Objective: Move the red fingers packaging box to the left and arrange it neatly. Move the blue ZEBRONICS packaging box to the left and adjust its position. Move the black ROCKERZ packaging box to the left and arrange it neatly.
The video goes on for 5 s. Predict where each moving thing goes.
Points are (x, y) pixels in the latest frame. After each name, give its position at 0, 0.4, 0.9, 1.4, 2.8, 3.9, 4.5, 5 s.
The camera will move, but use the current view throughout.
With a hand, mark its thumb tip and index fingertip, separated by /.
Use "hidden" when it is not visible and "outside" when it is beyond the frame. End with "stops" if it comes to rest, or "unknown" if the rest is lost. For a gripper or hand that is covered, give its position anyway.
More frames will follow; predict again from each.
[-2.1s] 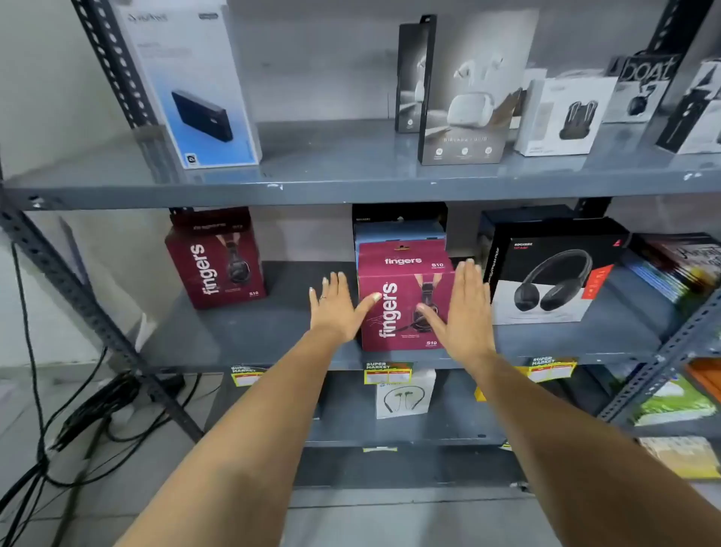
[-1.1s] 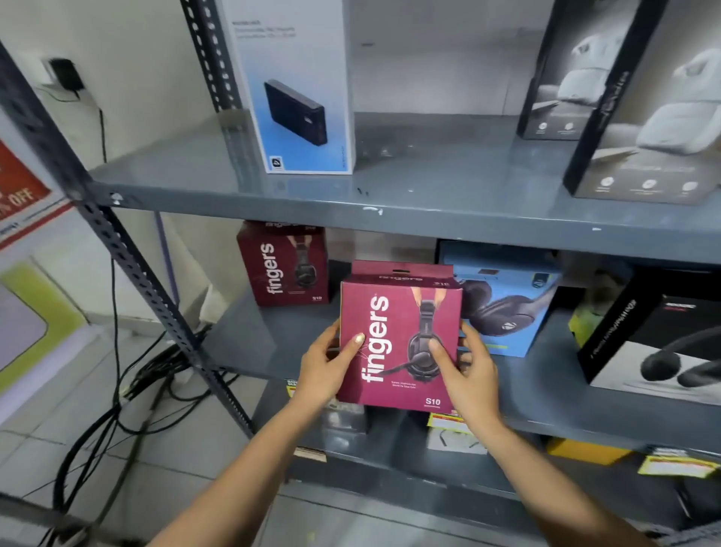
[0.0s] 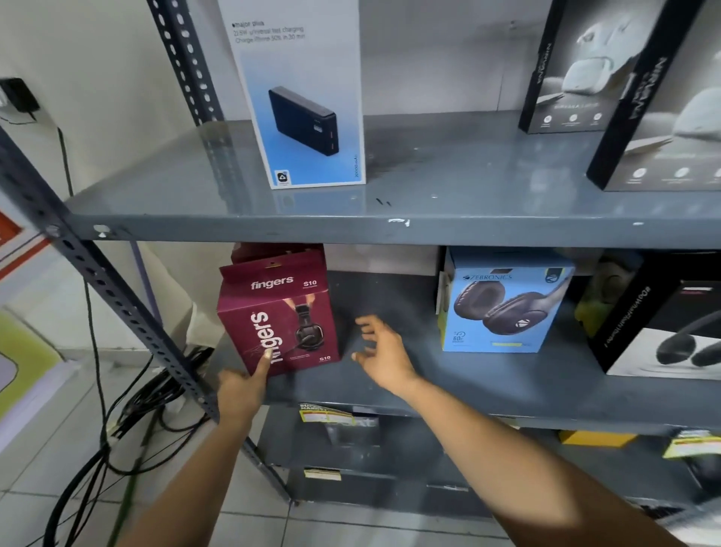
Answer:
blue ZEBRONICS headphone box: (502, 302) (502, 302) (522, 302) (525, 345) (370, 320) stops
black ROCKERZ headphone box: (665, 318) (665, 318) (665, 318) (665, 318) (665, 318) (653, 331) (522, 310) (507, 307)
left hand: (271, 357)/(251, 376) (399, 349)/(392, 376) (474, 307)/(459, 301) (462, 317)/(456, 325) (502, 344)/(500, 372) (622, 315)/(583, 328) (478, 320)/(464, 307) (453, 312)/(442, 301)
right hand: (357, 359)/(357, 327) (514, 354)/(513, 345) (538, 301)/(549, 296) (555, 323)/(578, 357) (601, 337)/(596, 343) outside (555, 317)/(583, 316) (539, 312)/(567, 308)

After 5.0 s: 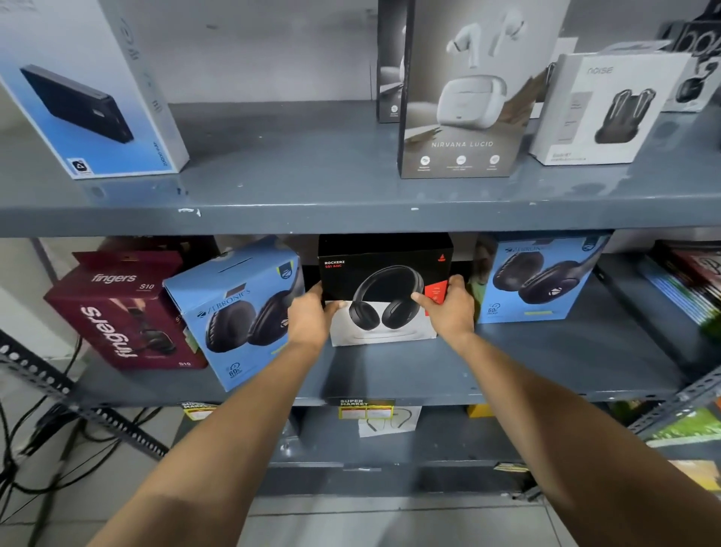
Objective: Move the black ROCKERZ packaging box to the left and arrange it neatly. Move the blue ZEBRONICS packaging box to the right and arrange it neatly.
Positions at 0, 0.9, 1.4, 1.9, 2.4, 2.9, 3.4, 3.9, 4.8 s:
blue ZEBRONICS headphone box: (237, 314) (241, 312) (248, 325) (270, 353) (271, 364) (279, 388) (370, 384) (522, 348) (546, 302)
left hand: (334, 301)/(327, 290) (232, 346)/(192, 331) (212, 361)/(204, 339) (234, 385)/(230, 363) (235, 400)/(228, 375) (241, 434)/(231, 401) (324, 418)/(317, 381) (459, 373)/(445, 336) (495, 330)/(473, 298)
right hand: (414, 297)/(441, 291) (286, 331)/(302, 323) (279, 339)/(298, 333) (316, 367)/(331, 365) (318, 380)/(333, 376) (335, 407)/(345, 400) (414, 407)/(424, 403) (548, 378)/(559, 385) (574, 332)/(579, 332)

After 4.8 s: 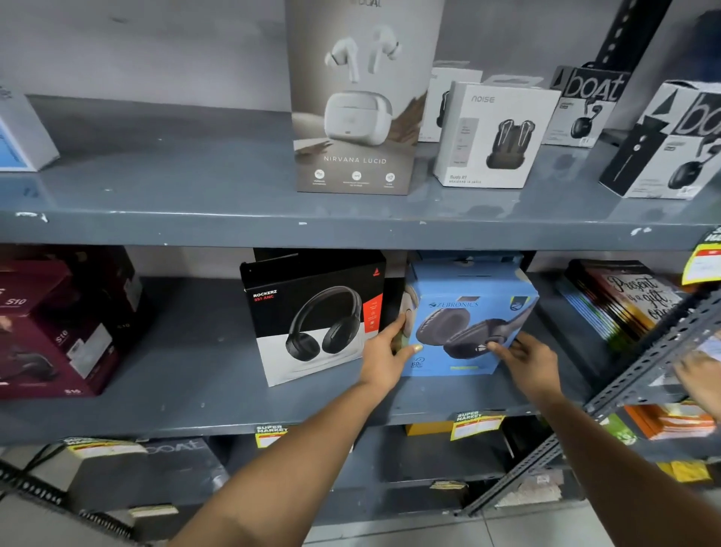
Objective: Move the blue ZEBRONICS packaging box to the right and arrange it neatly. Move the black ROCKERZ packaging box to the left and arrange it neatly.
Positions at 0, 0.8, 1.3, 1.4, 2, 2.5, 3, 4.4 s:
blue ZEBRONICS headphone box: (465, 319) (462, 322) (462, 322) (462, 322) (462, 322) (469, 317) (470, 314) (497, 344)
black ROCKERZ headphone box: (318, 318) (313, 317) (299, 312) stops
blue ZEBRONICS headphone box: (464, 257) (464, 257) (464, 257) (464, 257) (464, 257) (464, 257) (464, 245) (477, 269)
left hand: (419, 347)/(400, 315) (281, 344)/(246, 304) (258, 327)/(244, 296) (258, 334)/(233, 318) (394, 318)/(394, 321) (430, 311)/(432, 310) (454, 340)/(426, 300) (478, 377)/(431, 323)
right hand: (493, 349)/(498, 348) (340, 372)/(374, 337) (342, 332)/(355, 323) (347, 342)/(358, 330) (536, 354)/(542, 366) (521, 303)/(496, 300) (477, 336)/(477, 313) (497, 371)/(493, 359)

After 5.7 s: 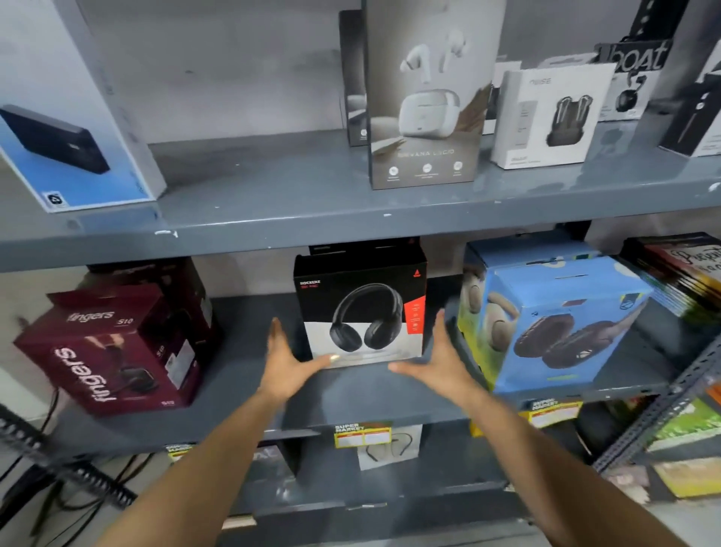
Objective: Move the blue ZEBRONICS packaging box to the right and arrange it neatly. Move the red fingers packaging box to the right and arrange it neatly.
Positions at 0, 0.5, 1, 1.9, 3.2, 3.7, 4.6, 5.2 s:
black ROCKERZ headphone box: (363, 308) (364, 302) (373, 298) (379, 328) (395, 344) (393, 341) (398, 338) (417, 337)
black ROCKERZ headphone box: (363, 247) (364, 233) (366, 244) (370, 264) (380, 271) (379, 268) (383, 265) (401, 265)
left hand: (334, 358)/(277, 321) (350, 332)/(323, 303) (360, 319)/(321, 292) (357, 353)/(328, 328) (369, 372)/(329, 342) (370, 371)/(328, 341) (366, 386)/(325, 335) (110, 409)/(40, 384)
right hand: (387, 372)/(439, 315) (385, 326)/(407, 287) (393, 319)/(410, 290) (401, 348)/(422, 313) (416, 363)/(436, 330) (415, 360)/(434, 326) (425, 362)/(458, 333) (226, 418)/(248, 387)

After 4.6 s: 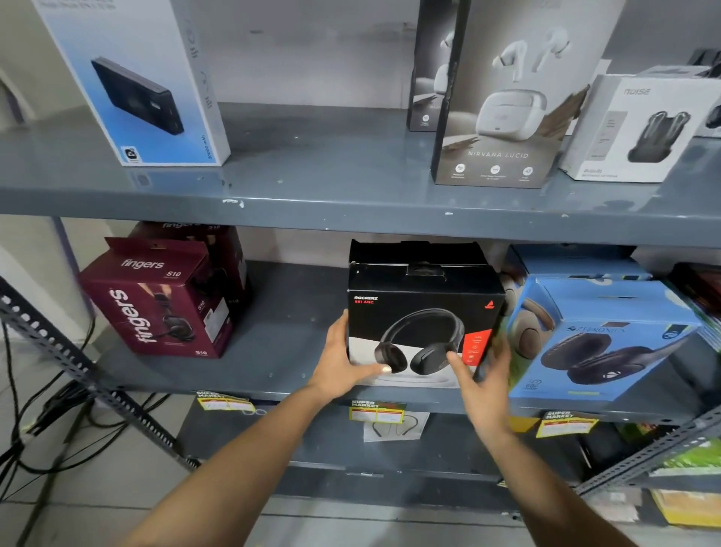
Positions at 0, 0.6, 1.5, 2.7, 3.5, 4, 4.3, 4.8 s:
red fingers headset box: (155, 300) (155, 300) (190, 294) (252, 325) (252, 323) (244, 323) (245, 323) (252, 320)
red fingers headset box: (208, 248) (208, 248) (189, 222) (260, 249) stops
black ROCKERZ headphone box: (422, 327) (442, 329) stops
black ROCKERZ headphone box: (417, 253) (436, 255) stops
left hand: (388, 369)/(353, 314) (154, 351)/(95, 318) (171, 332)/(167, 291) (227, 361)/(225, 325) (231, 358)/(229, 321) (214, 376)/(193, 311) (218, 357)/(216, 304) (230, 346)/(223, 305)
right hand: (448, 355)/(485, 333) (256, 377)/(277, 351) (217, 327)/(225, 281) (269, 357)/(286, 325) (262, 358)/(302, 312) (268, 374)/(319, 309) (258, 366)/(298, 298) (274, 352)/(300, 305)

